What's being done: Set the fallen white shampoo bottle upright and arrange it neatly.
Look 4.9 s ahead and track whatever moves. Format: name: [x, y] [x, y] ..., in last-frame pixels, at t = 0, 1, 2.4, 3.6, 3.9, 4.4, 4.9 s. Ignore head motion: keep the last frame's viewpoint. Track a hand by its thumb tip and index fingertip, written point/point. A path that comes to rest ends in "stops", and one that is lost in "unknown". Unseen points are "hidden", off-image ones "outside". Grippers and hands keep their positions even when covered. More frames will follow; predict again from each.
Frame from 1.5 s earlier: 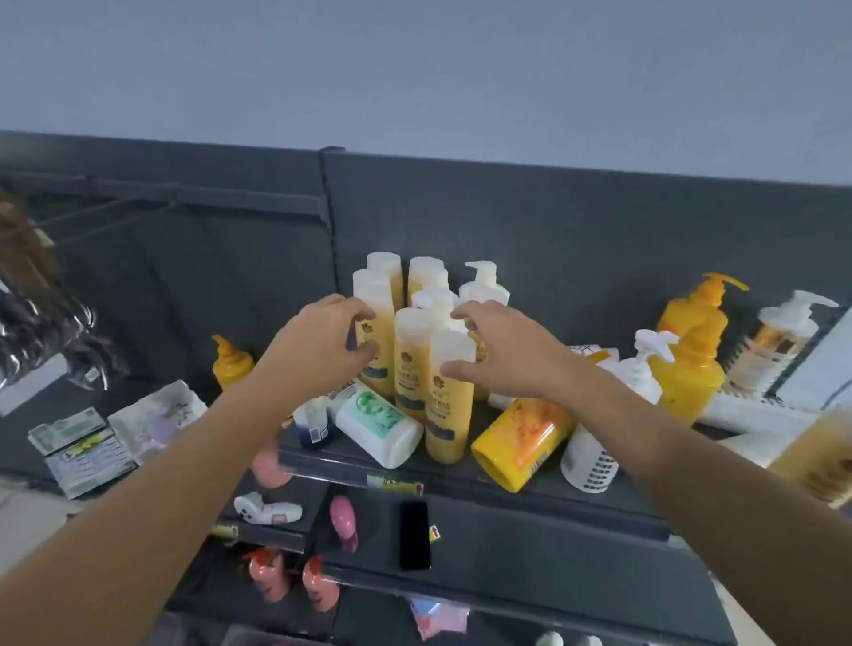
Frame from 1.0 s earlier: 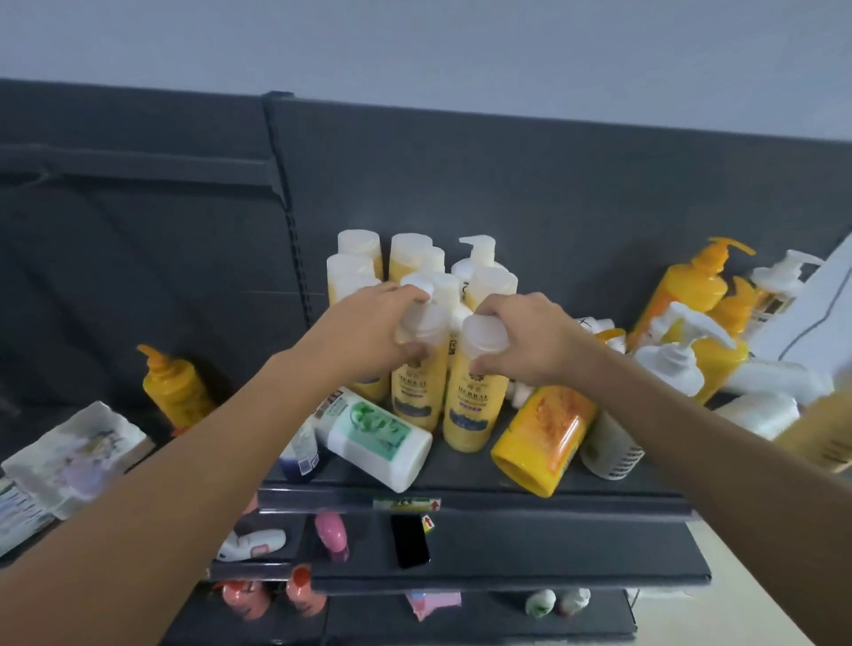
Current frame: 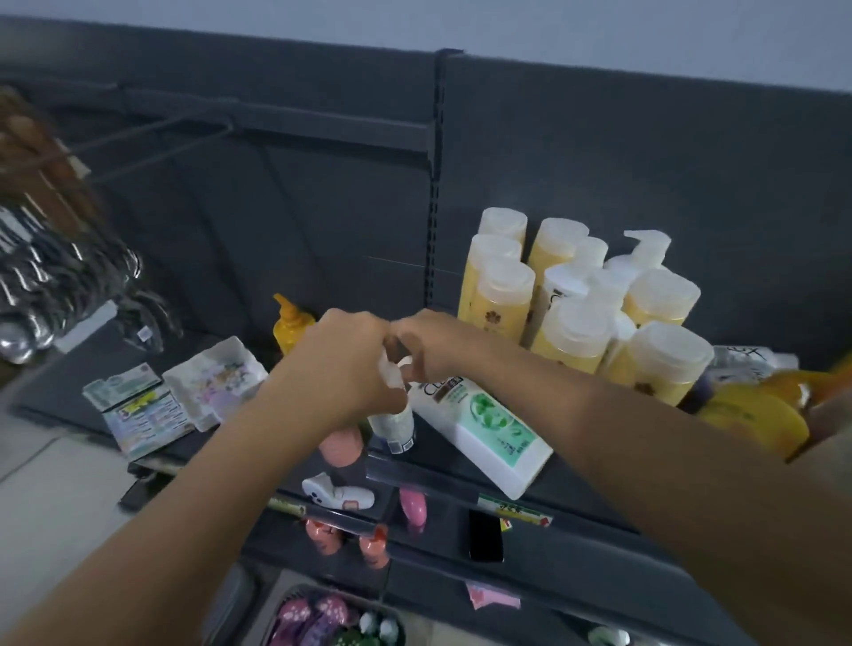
white CLEAR shampoo pump bottle: [482, 429] [494, 407] [587, 429] stops
small white bottle with blue base: [393, 416] [390, 397] outside [699, 334] stops
yellow shampoo pump bottle: [752, 420] [752, 420] [752, 420] [752, 420] [752, 420] [718, 487] [733, 445]
left hand: [393, 378]/[389, 360] [409, 368]/[407, 334] outside [747, 304]/[756, 295] [758, 301]/[745, 286] [677, 409]/[659, 363] [630, 384]/[650, 368]
right hand: [401, 373]/[401, 356] [446, 333]/[454, 310] outside outside [777, 409]/[777, 375] [789, 494]/[687, 419] [699, 429]/[687, 411]

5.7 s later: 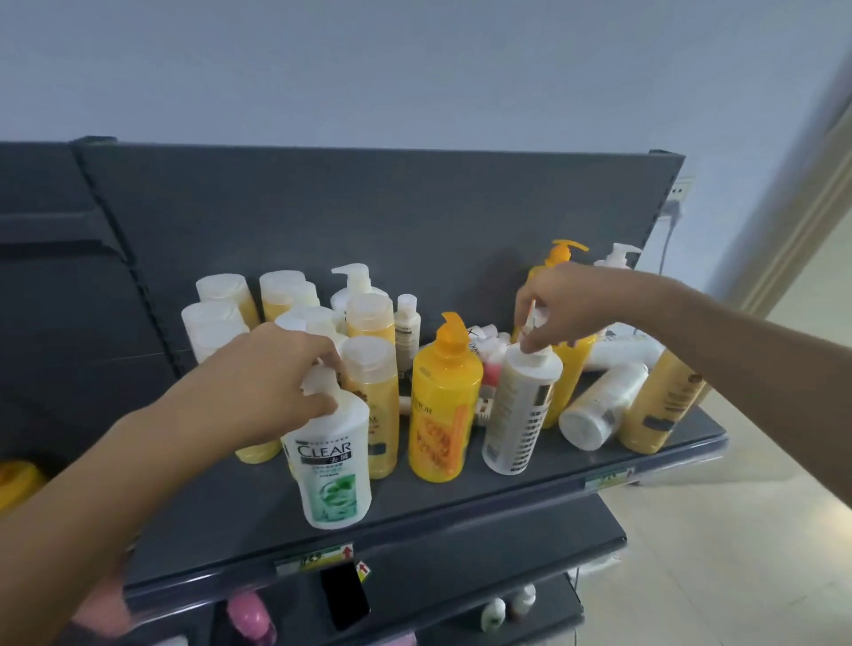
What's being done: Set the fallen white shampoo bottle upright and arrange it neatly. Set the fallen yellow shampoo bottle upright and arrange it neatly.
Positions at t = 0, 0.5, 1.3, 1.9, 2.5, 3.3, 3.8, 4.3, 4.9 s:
white CLEAR shampoo pump bottle: [329, 457] [322, 458] [281, 464] [299, 459] [285, 469] outside [59, 527] [330, 451] [378, 422]
white pump bottle with gold band: [520, 404] [526, 403] [575, 401] [569, 410] stops
yellow Herbal bottle with white cap: [371, 406] [371, 406] [371, 406] [371, 406] [371, 406] [371, 406] [371, 406] [380, 394] [401, 348]
yellow Herbal bottle with white cap: [664, 397] [664, 397] [664, 397] [678, 385] [732, 404] [156, 489] [153, 465] [210, 437] [210, 437]
left hand: [336, 396]/[340, 369] [316, 392]/[325, 358] [280, 408]/[284, 380] [369, 367]/[339, 345] [283, 418]/[290, 381] outside/[11, 421] [52, 420]/[75, 366] [329, 370]/[337, 336] [380, 349]/[384, 325]
right hand: [522, 349]/[524, 327] [531, 364]/[531, 344] [582, 364]/[585, 341] [696, 376]/[673, 335] [742, 352]/[678, 302] [192, 436]/[171, 388] [183, 420]/[166, 359] [346, 362]/[343, 320] [385, 340]/[399, 316]

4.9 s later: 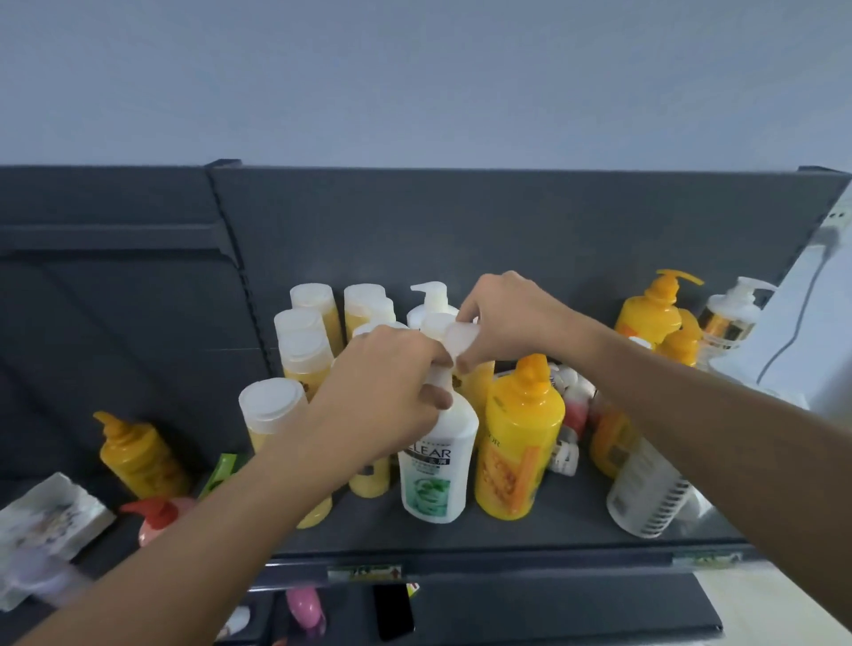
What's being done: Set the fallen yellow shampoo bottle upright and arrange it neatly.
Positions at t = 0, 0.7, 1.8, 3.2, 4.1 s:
yellow Herbal bottle with white cap: [471, 373] [488, 292] [372, 262] [347, 392] [344, 386]
yellow Herbal bottle with white cap: [284, 440] [284, 440] [284, 440] [275, 457] [297, 456]
white CLEAR shampoo pump bottle: [397, 415] [397, 415] [397, 415] [397, 415] [406, 365]
left hand: [447, 379]/[453, 353] [464, 397]/[459, 348] [370, 428]/[356, 388] [308, 381]/[305, 350] [420, 315]/[409, 302]
right hand: [453, 368]/[471, 342] [483, 237]/[470, 211] [364, 188]/[339, 163] [337, 363]/[347, 345] [452, 348]/[444, 313]

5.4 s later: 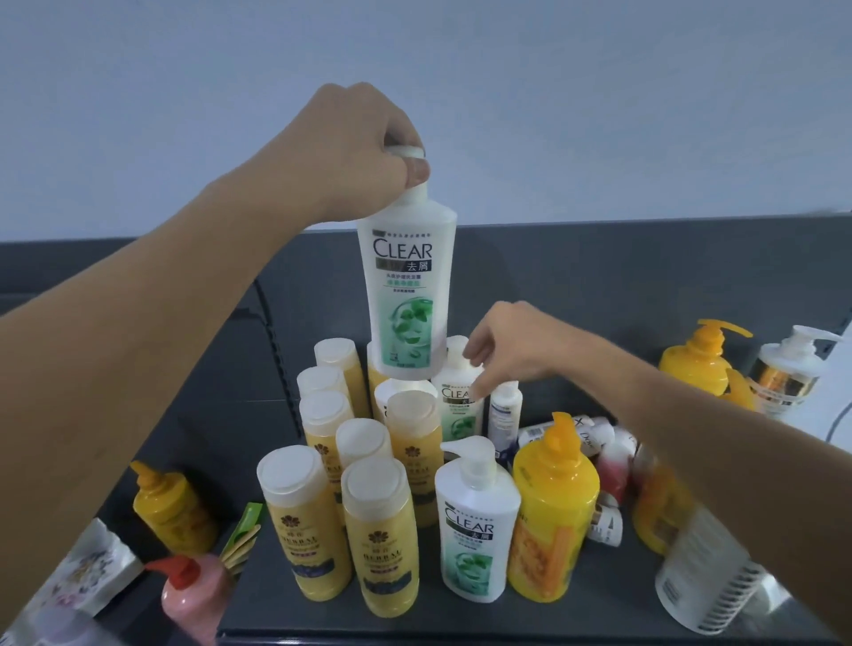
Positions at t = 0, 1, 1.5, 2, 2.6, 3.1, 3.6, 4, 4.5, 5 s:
yellow Herbal bottle with white cap: [362, 449] [362, 449] [362, 449] [362, 449] [362, 449] [362, 449] [362, 449] [362, 449] [372, 446] [383, 436]
yellow Herbal bottle with white cap: [415, 446] [415, 446] [415, 446] [415, 446] [415, 446] [415, 446] [415, 446] [410, 439] [393, 398] [387, 374]
white CLEAR shampoo pump bottle: [406, 273] [487, 421] [471, 417] [470, 430] [469, 424] [468, 423] [468, 431] [456, 433] stops
white CLEAR shampoo pump bottle: [397, 390] hidden hidden hidden [406, 386] [435, 387] [441, 395] stops
left hand: [419, 158]/[425, 158] [503, 370]/[496, 357] [482, 370]/[473, 359] [478, 392]/[473, 368] [418, 375]/[425, 348] [439, 380]/[438, 366] [467, 381]/[472, 364] [380, 367]/[383, 359] [364, 458]/[376, 415] [379, 426]/[380, 389]
right hand: [468, 398]/[468, 357] [544, 365]/[544, 352] [529, 369]/[531, 364] [521, 372]/[524, 371] [467, 383]/[468, 360] [460, 404]/[455, 381] [460, 415]/[453, 390] [398, 420]/[395, 385] [384, 410]/[382, 396] [389, 382]/[375, 354]

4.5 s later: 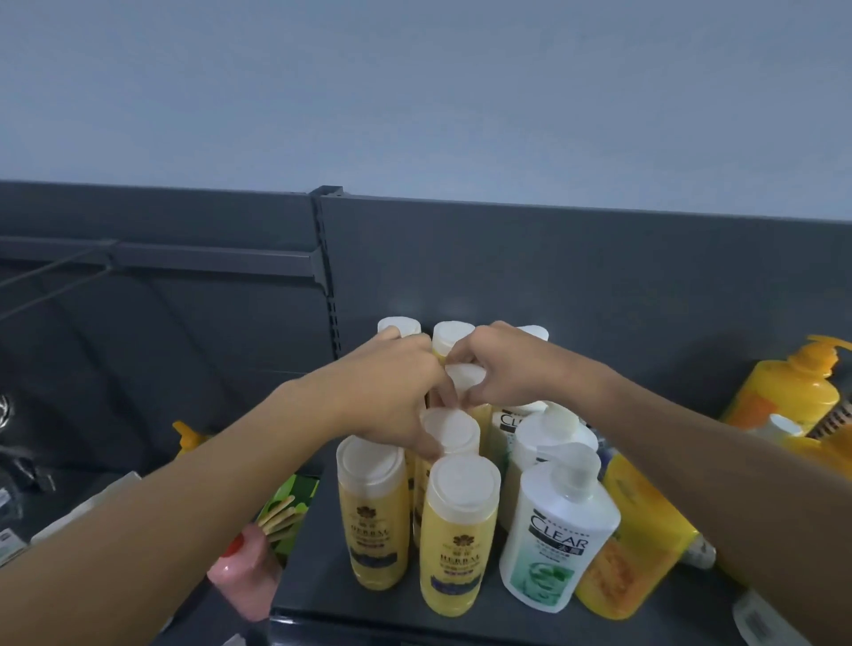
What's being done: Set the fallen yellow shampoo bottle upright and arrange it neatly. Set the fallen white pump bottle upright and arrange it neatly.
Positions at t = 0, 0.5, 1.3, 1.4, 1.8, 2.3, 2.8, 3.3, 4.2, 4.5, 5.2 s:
white CLEAR shampoo pump bottle: [559, 533] [559, 533] [559, 533] [559, 533] [559, 533] [536, 533] [513, 532] [504, 530] stops
yellow shampoo pump bottle: [636, 539] [636, 539] [636, 539] [636, 539] [636, 539] [636, 539] [636, 539] [634, 540] [751, 571] [764, 582] [759, 590]
white pump bottle with gold band: [768, 619] [768, 619] [768, 619] [768, 619] [768, 619] [768, 619] [768, 619] [768, 619] [768, 619] [800, 571] outside
yellow Herbal bottle with white cap: [458, 534] [458, 534] [437, 523] [437, 524] [493, 546] stops
yellow Herbal bottle with white cap: [466, 389] [460, 362] [458, 375] stops
white CLEAR shampoo pump bottle: [546, 442] [546, 442] [546, 442] [546, 442] [546, 442] [562, 443] [701, 509] stops
left hand: [451, 454]/[456, 407] [465, 421]/[459, 379] [376, 479]/[403, 423] [375, 478]/[400, 422] [575, 479]/[551, 424] [581, 473]/[575, 419] [602, 476]/[567, 418] [623, 439]/[620, 401] [777, 524]/[758, 478] outside/[805, 440] outside/[841, 450]
right hand: [460, 402]/[458, 385] [466, 372]/[450, 339] [424, 505]/[450, 463] [418, 507]/[439, 456] [559, 394]/[563, 360] [543, 415]/[540, 404] [610, 393]/[615, 387] [659, 465]/[657, 438] [772, 504]/[777, 439] outside outside

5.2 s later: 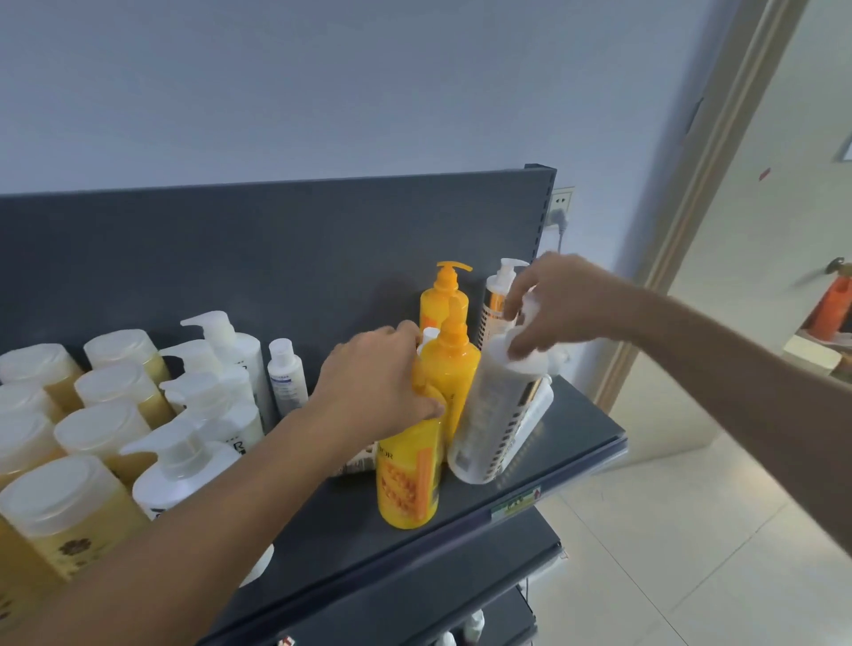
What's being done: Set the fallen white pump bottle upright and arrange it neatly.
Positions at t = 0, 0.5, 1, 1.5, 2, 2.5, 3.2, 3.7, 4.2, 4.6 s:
yellow shampoo pump bottle: [410, 459] [404, 433] [404, 433] [404, 433] [404, 433] [404, 433] [404, 433] [404, 433] [417, 447] [457, 433]
white pump bottle with gold band: [498, 404] [623, 377] [624, 353] [576, 388] stops
white pump bottle with gold band: [531, 420] [561, 402] [541, 411] [534, 410] [529, 407] [528, 352] [545, 354] [537, 367] stops
white pump bottle with gold band: [534, 357] [534, 357] [534, 357] [500, 373] [509, 351] [535, 322] [511, 312] [517, 328] [529, 339] [529, 339]
yellow shampoo pump bottle: [449, 370] [449, 370] [449, 370] [449, 370] [449, 370] [449, 370] [449, 370] [449, 370] [453, 390] [476, 376]
left hand: [445, 404]/[420, 338] [533, 371]/[520, 346] [539, 391]/[529, 370] [550, 410]/[527, 374] [546, 394]/[523, 344] [550, 349]/[509, 319] [571, 349]/[540, 308] [528, 333]/[512, 317] [430, 398]/[402, 368] [462, 379]/[449, 356]
right hand: [510, 355]/[508, 328] [596, 347]/[598, 325] [579, 319]/[584, 321] [549, 353]/[542, 353] [553, 335]/[553, 326] [551, 327]/[525, 297] [500, 310]/[514, 292] [494, 294]/[517, 271] [459, 362]/[433, 340] [481, 343]/[462, 325]

